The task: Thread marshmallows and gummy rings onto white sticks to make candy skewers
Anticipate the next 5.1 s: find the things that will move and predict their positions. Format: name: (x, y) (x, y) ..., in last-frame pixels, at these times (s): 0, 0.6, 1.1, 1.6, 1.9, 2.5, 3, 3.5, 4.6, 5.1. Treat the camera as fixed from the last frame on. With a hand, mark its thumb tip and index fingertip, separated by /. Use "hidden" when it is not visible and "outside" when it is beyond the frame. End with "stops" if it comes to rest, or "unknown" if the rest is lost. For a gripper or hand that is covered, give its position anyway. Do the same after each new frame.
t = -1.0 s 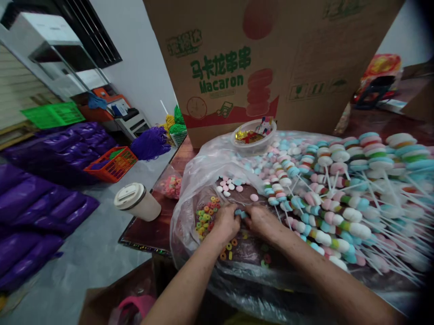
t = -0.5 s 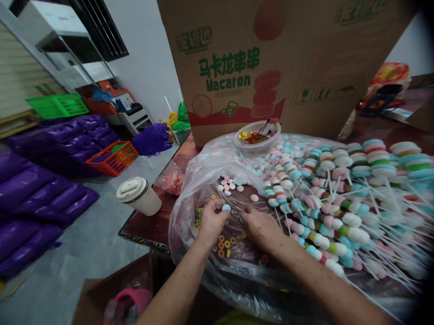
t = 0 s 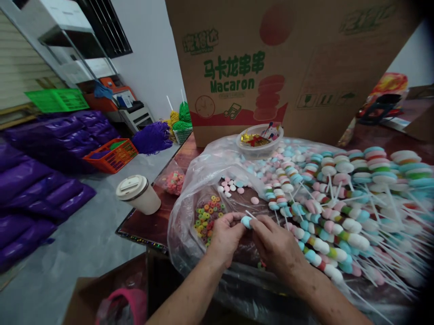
light blue marshmallow: (247, 221) (248, 228) (263, 238) (242, 223) (247, 230) (253, 242) (283, 244) (294, 256) (287, 245) (288, 257)
white stick: (252, 216) (257, 221) (277, 221) (281, 242) (257, 241) (270, 241) (278, 240) (286, 249) (282, 240) (281, 252)
left hand: (251, 223)/(250, 218) (254, 233)/(252, 223) (264, 247)/(265, 236) (248, 232)/(243, 219) (253, 236)/(250, 227) (254, 247)/(259, 241) (257, 237)/(255, 219) (241, 230)/(246, 227) (262, 222)/(263, 220) (226, 240)/(231, 239)
right hand: (255, 230)/(247, 227) (263, 238)/(250, 234) (288, 204)/(282, 197) (295, 258)/(265, 235) (291, 271)/(260, 236) (282, 265)/(263, 247) (292, 260)/(282, 258) (306, 268)/(299, 270) (314, 265)/(294, 251) (302, 275)/(294, 264)

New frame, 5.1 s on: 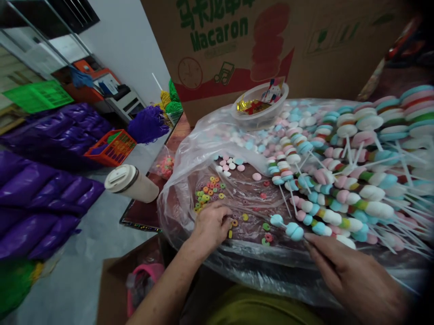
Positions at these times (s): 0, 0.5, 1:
light blue marshmallow: (294, 232) (318, 240) (303, 245)
white stick: (286, 227) (308, 235) (291, 237)
light blue marshmallow: (277, 220) (272, 221) (268, 222)
right hand: (310, 249)/(300, 238) (334, 261)/(325, 253) (322, 263)/(307, 256)

